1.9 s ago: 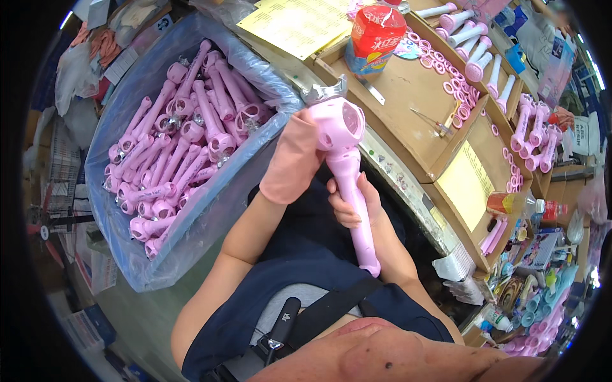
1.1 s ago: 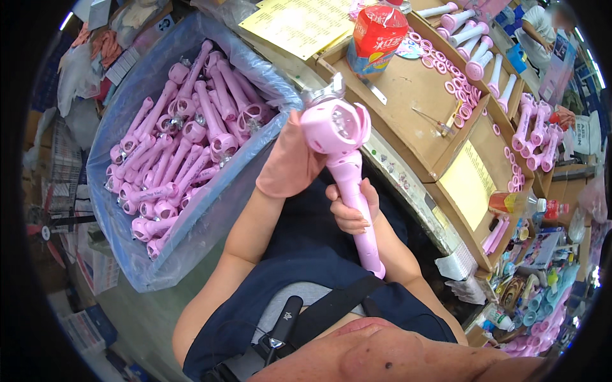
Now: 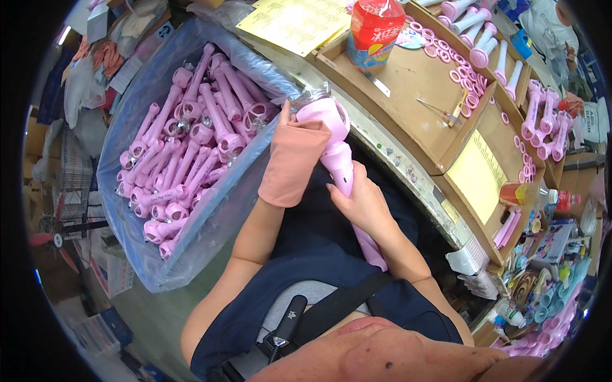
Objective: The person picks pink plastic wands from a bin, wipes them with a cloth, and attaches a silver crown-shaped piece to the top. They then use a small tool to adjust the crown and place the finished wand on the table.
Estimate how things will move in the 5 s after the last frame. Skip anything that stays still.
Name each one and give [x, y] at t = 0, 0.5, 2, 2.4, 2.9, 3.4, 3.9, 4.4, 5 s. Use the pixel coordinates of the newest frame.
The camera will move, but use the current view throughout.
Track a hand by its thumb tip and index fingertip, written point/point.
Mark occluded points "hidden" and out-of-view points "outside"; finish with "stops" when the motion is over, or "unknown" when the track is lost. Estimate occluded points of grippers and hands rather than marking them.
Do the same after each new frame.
pink wand with silver crown: [340, 170] [347, 167] [328, 179] [325, 180] [326, 180] [330, 181] [329, 181] [321, 154] [309, 160]
salmon pink cloth: [292, 162] [280, 161] [296, 185] [293, 186] [293, 186] [296, 186] [296, 186] [292, 184] [284, 204]
left hand: [312, 134]/[317, 131] [310, 135]/[316, 122] [252, 149]/[321, 141] [250, 151]/[317, 142] [249, 150]/[318, 143] [252, 150]/[321, 143] [257, 150]/[321, 141] [256, 164]/[282, 119] [254, 176]/[288, 132]
right hand: [329, 188]/[348, 163] [333, 190]/[341, 173] [471, 140]/[474, 134] [472, 142]/[474, 134] [473, 143]/[474, 132] [473, 144]/[473, 130] [476, 146]/[472, 144] [516, 163]/[524, 154] [386, 161]/[393, 157]

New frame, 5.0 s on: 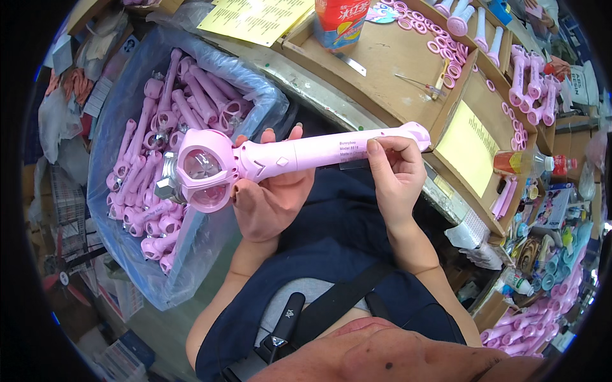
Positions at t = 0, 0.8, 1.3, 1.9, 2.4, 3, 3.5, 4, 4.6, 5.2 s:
pink wand with silver crown: [287, 157] [288, 154] [287, 154] [277, 153] [280, 156] [253, 158] [506, 58] [516, 45] [488, 30] [488, 30]
salmon pink cloth: [268, 207] [270, 204] [268, 204] [255, 207] [257, 209] [245, 207] [285, 172] [284, 207] [275, 181] [260, 164]
red and blue labelled bottle: [340, 19] [340, 19] [340, 19] [340, 19] [340, 19] [340, 19] [340, 19] [340, 19] [343, 3] [297, 75]
small clear printed label: [354, 149] [353, 146] [351, 146] [335, 142] [339, 153] [328, 173] hidden hidden hidden hidden
left hand: [231, 183]/[261, 130] [225, 179]/[266, 125] [230, 182]/[258, 131] [217, 176]/[239, 128] [226, 172]/[250, 130] [206, 175]/[234, 129] [298, 134]/[317, 129] [294, 166]/[321, 195] [303, 137]/[309, 143] [291, 128]/[292, 129]
right hand: [369, 146]/[376, 141] [367, 143]/[375, 140] [363, 143]/[371, 140] [400, 132]/[426, 118] [329, 165]/[348, 128] [341, 197]/[345, 167] [485, 107]/[472, 95] [504, 52]/[507, 62] [324, 9]/outside [312, 84]/[277, 107]

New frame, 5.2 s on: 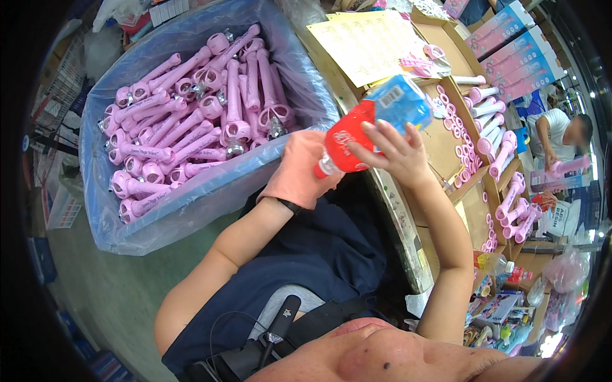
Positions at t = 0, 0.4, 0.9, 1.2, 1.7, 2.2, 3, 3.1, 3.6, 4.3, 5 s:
pink wand with silver crown: [269, 97] [269, 97] [269, 97] [269, 97] [276, 96] [280, 134] [296, 150] [314, 156] [352, 159] [403, 172] [337, 189]
salmon pink cloth: [298, 173] [295, 160] [199, 137] [157, 160] [171, 155] [225, 140] [266, 152] [278, 161] [307, 185] [310, 217] [301, 175]
red and blue labelled bottle: [375, 124] [396, 116] [432, 95] [425, 93] stops
left hand: [342, 159]/[341, 161] [336, 152]/[326, 134] [218, 123]/[201, 103] [180, 132]/[180, 128] [184, 131]/[182, 131] [285, 120]/[287, 115] [276, 114]/[301, 117] [301, 137]/[324, 139] [331, 199]/[336, 190] [346, 219]/[339, 208] [341, 157]/[348, 143]
right hand: [374, 136]/[348, 138] [392, 127]/[380, 109] [420, 89]/[455, 96] [283, 102]/[278, 80] [266, 103]/[273, 102] [263, 171]/[278, 139] [329, 237]/[325, 221] [342, 227]/[326, 221] [375, 156]/[382, 141] [456, 167]/[424, 141] [335, 200]/[358, 177]

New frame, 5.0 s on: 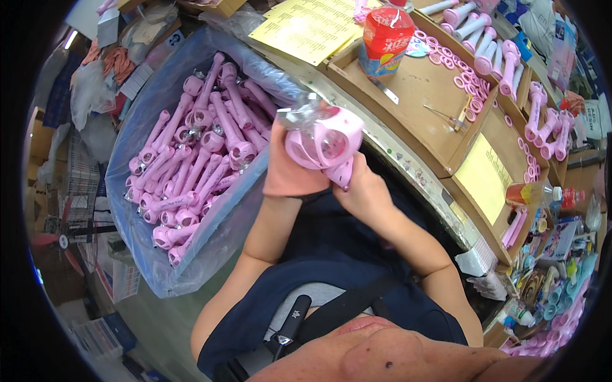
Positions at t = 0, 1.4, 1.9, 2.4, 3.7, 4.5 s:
pink wand with silver crown: [337, 172] [341, 183] [337, 190] [346, 187] [346, 177] [384, 176]
salmon pink cloth: [289, 173] [288, 171] [268, 166] [302, 190] [299, 182] [367, 168]
left hand: [317, 142]/[324, 124] [307, 133]/[320, 120] [282, 129]/[314, 104] [329, 146]/[358, 145] [299, 150]/[311, 121] [407, 172]/[396, 132]
right hand: [339, 183]/[354, 151] [340, 189]/[341, 189] [334, 209]/[338, 202] [340, 200]/[344, 193] [335, 196]/[354, 181] [441, 226]/[445, 220]

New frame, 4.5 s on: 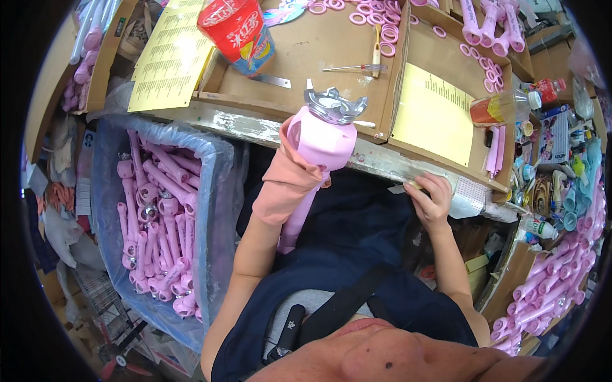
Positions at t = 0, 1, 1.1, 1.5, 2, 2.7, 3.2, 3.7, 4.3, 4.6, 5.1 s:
small blade with yellowish handle: [407, 187] [372, 139] [356, 148] [355, 142] [360, 143] [367, 141] [364, 150] [367, 141] [362, 143] [366, 149] [367, 142]
left hand: [328, 168]/[302, 122] [334, 172]/[288, 123] [335, 172]/[291, 124] [338, 172]/[297, 119] [338, 171]/[299, 118] [339, 172]/[302, 118] [341, 175]/[301, 117] [337, 173]/[300, 119] [338, 171]/[301, 118] stops
right hand: [408, 187]/[408, 183] [361, 149]/[365, 142] [359, 149]/[363, 141] [356, 149]/[360, 141] [354, 147]/[359, 141] [359, 149]/[363, 143] [360, 148]/[365, 139] [360, 152]/[362, 145] stops

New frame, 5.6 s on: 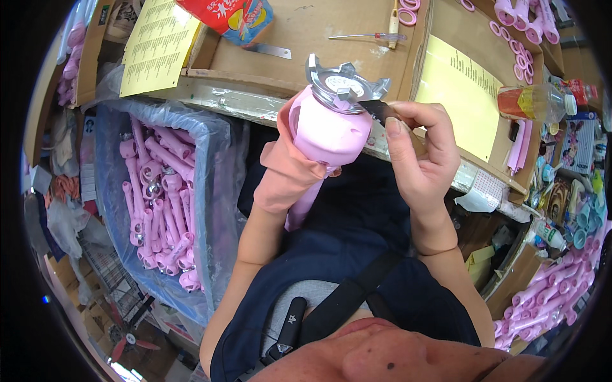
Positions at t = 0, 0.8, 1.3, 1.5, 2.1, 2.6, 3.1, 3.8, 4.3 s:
pink wand with silver crown: [318, 167] [316, 163] [307, 160] [306, 160] [318, 162] [321, 164] stops
salmon pink cloth: [286, 172] [280, 168] [269, 164] [268, 164] [280, 172] [283, 173] stops
small blade with yellowish handle: [387, 116] [361, 125] [411, 132] [410, 125] [371, 130] [365, 136] [378, 124] [389, 140] [379, 145]
left hand: [331, 168]/[292, 95] [314, 162]/[287, 93] [281, 148]/[287, 101] [284, 153]/[278, 99] [327, 164]/[308, 102] [338, 165]/[306, 91] [341, 169]/[310, 98] [344, 162]/[295, 101] [339, 168]/[299, 101]
right hand: [387, 126]/[391, 107] [350, 123]/[364, 101] [430, 94]/[400, 103] [428, 101]/[403, 101] [365, 132]/[369, 118] [362, 140]/[369, 132] [367, 137]/[375, 133] [385, 146]/[391, 132] [376, 144]/[378, 135]

